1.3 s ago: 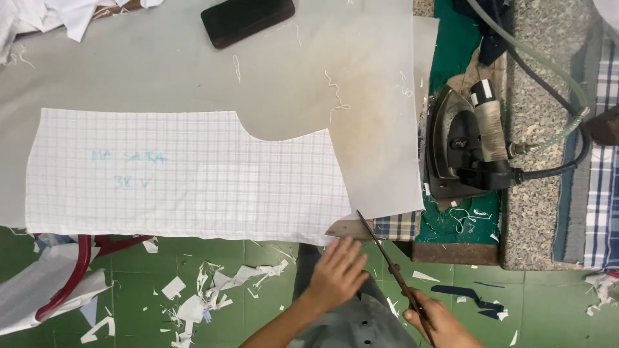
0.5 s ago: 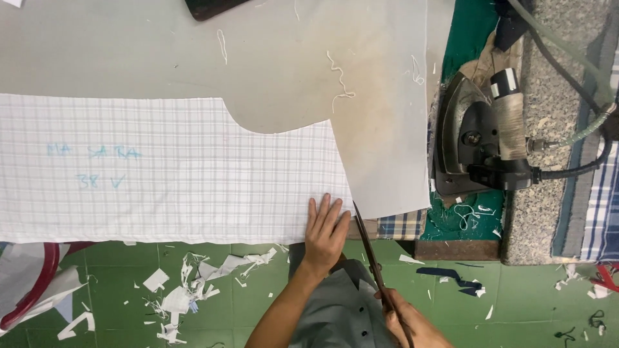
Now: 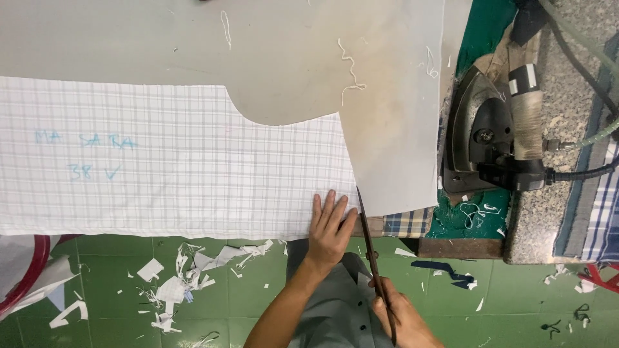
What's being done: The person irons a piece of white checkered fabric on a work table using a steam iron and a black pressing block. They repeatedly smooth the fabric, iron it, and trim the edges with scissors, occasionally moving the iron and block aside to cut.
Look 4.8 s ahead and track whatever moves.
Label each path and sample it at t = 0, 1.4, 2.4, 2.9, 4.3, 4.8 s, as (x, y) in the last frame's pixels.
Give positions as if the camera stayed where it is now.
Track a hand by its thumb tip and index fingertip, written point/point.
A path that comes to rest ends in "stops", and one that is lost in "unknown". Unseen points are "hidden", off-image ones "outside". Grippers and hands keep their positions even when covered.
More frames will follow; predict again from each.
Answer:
white checkered fabric piece: (160, 162) (160, 162) (160, 162) (178, 145) (401, 221) (197, 256)
large dark tailor's scissors: (372, 258) (365, 214) (299, 81) outside outside outside
left hand: (354, 210)/(356, 211) (352, 215)/(354, 213) (168, 271)/(157, 264) outside (174, 120)/(197, 116) outside
right hand: (372, 293)/(364, 289) (368, 251)/(358, 239) (311, 130)/(310, 94) outside outside (332, 276)/(330, 284)

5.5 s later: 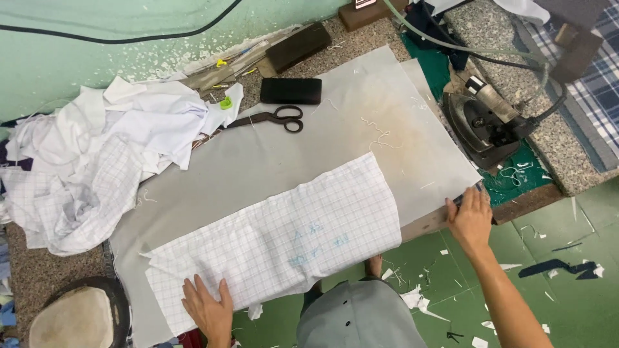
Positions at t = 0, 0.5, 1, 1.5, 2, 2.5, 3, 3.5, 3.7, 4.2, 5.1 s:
white checkered fabric piece: (280, 244) (331, 225) (302, 242) (298, 237) (286, 253) stops
black pressing block: (291, 91) (291, 91) (291, 91) (291, 91) (323, 75) (378, 198) (182, 249) (161, 263) stops
steam iron: (484, 124) (484, 124) (484, 124) (484, 124) (484, 124) (489, 132) (400, 136) (218, 247) (211, 249) (278, 219) (286, 203)
left hand: (223, 283)/(195, 276) (235, 292)/(209, 286) (206, 286)/(180, 275) (284, 156)/(274, 135) (321, 94)/(320, 66) (385, 212)/(372, 192) (200, 253)/(180, 247) (303, 236)/(288, 233) (323, 214)/(302, 207) (389, 183)/(358, 181) (400, 180)/(369, 177)
right hand: (444, 201)/(465, 187) (420, 230)/(427, 203) (371, 245)/(374, 217) (391, 178)/(390, 163) (504, 138)/(518, 112) (475, 114)/(484, 117) (387, 137)/(386, 116) (197, 273)/(201, 254) (187, 273)/(196, 255) (262, 242)/(265, 222) (265, 222)/(275, 202)

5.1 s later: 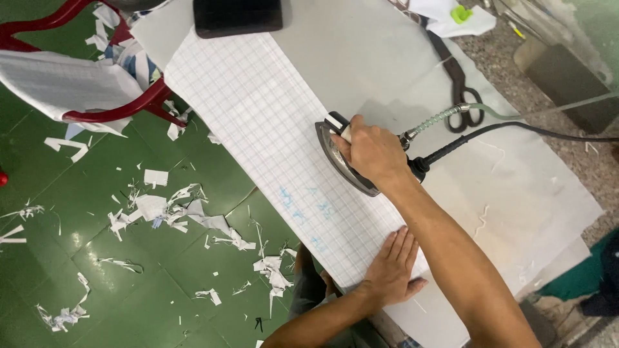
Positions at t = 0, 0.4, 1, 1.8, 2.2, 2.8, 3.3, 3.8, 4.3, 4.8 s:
black pressing block: (238, 15) (238, 15) (238, 15) (238, 15) (238, 15) (238, 15) (238, 15) (238, 15) (238, 15) (252, 26)
steam iron: (363, 155) (398, 198) (410, 214) (422, 237) (434, 267) (427, 289) (435, 297) (432, 295) (417, 308) (415, 314)
left hand: (427, 281)/(417, 240) (445, 330)/(447, 297) (445, 304)/(431, 269) (432, 321)/(430, 294) (393, 342)/(395, 310) outside outside/(375, 329) (355, 316)/(380, 300) (284, 80)/(273, 29) (249, 51)/(248, 10)
right hand: (332, 136)/(359, 139) (373, 182)/(395, 182) (400, 208)/(403, 188) (403, 227)/(418, 225) (419, 251)/(438, 255) (439, 268)/(444, 282) (450, 279)/(454, 294) (458, 280)/(456, 297) (451, 299)/(445, 320) (450, 300)/(443, 320)

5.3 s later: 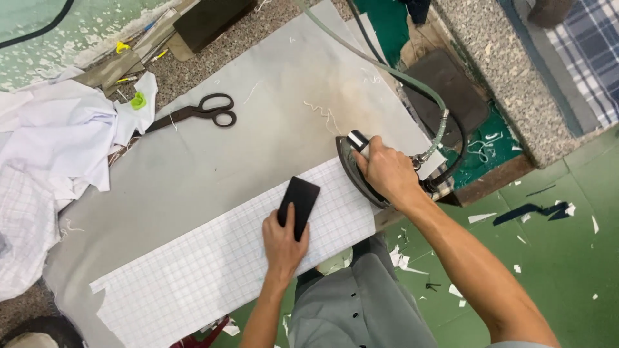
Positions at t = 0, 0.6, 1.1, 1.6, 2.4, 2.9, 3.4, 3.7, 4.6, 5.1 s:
large dark tailor's scissors: (188, 113) (188, 113) (188, 113) (186, 111) (413, 159) (403, 169) (402, 172) (452, 159) (318, 104) (264, 78)
black pressing block: (296, 210) (357, 149) (347, 159) (326, 176) (328, 172) (319, 189) (320, 188) (266, 172) (236, 174) (235, 172)
steam iron: (372, 171) (456, 97) (450, 96) stops
left hand: (304, 224)/(290, 205) (370, 162)/(348, 151) (361, 175)/(342, 159) (349, 178)/(333, 166) (345, 185)/(324, 173) (337, 195)/(313, 187) (336, 195)/(313, 186) (302, 138)/(276, 126) (329, 235)/(323, 225) (282, 205)/(270, 181)
right hand: (354, 156)/(375, 156) (441, 76)/(463, 73) (407, 107)/(407, 79) (226, 119)/(205, 111) (440, 184)/(430, 175) (426, 187)/(436, 197) (422, 194)/(429, 201) (471, 188)/(451, 179) (336, 130)/(337, 103) (309, 166)/(309, 143)

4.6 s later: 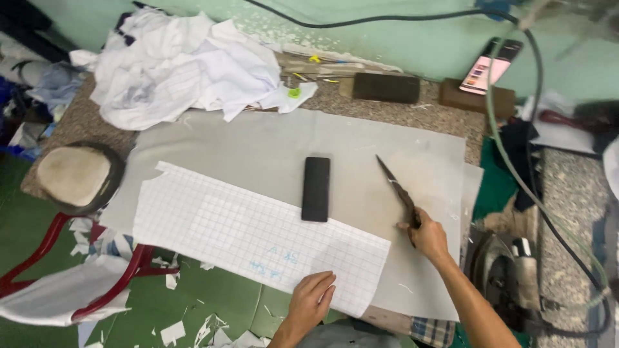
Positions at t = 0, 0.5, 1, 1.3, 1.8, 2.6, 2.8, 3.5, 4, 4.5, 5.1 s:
white checkered fabric piece: (256, 237) (256, 237) (259, 239) (267, 239) (300, 258) (288, 246) (288, 253) stops
large dark tailor's scissors: (404, 197) (384, 149) stops
black pressing block: (315, 189) (314, 187) (280, 130) (280, 130) (280, 130) (287, 157) (287, 165) (423, 299) (401, 280) (401, 280) hidden
steam iron: (505, 285) (505, 285) (505, 285) (505, 285) (505, 285) (505, 285) (505, 285) (507, 280) (454, 251) (278, 226) (247, 206)
left hand: (334, 288)/(336, 277) (320, 236)/(326, 213) (217, 203)/(206, 181) (201, 244)/(185, 226) (224, 249)/(213, 227) (293, 177)/(287, 157) (294, 179)/(286, 158) (413, 312)/(412, 283) (237, 216)/(233, 200) (212, 207)/(208, 190) (349, 277)/(345, 269)
right hand: (401, 225)/(416, 209) (362, 230)/(377, 216) (338, 312)/(356, 293) (342, 312)/(354, 288) (374, 323)/(388, 298) (383, 297)/(402, 283) (408, 294)/(427, 277) (523, 291)/(540, 280) (451, 251)/(462, 229) (250, 230)/(263, 213) (215, 202)/(231, 195)

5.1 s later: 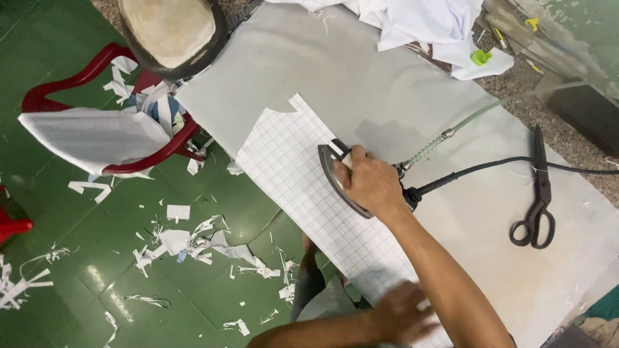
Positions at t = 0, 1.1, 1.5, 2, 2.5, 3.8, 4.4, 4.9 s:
black pressing block: hidden (360, 213) (349, 202) (367, 213) (289, 163) (254, 112) (425, 257) (466, 311)
steam iron: (360, 181) (316, 135) (313, 128) (276, 132) (306, 79) (354, 182) outside outside
left hand: (439, 323)/(433, 308) (371, 232)/(378, 210) (276, 162)/(250, 143) (396, 273)/(410, 235) (320, 170)/(321, 144) (271, 122)/(255, 95) (408, 272)/(433, 251) (437, 308)/(471, 299)
right hand: (337, 165)/(354, 162) (287, 123)/(312, 118) (285, 113)/(310, 110) (241, 139)/(261, 121) (275, 98)/(290, 75) (330, 168)/(353, 172) outside outside

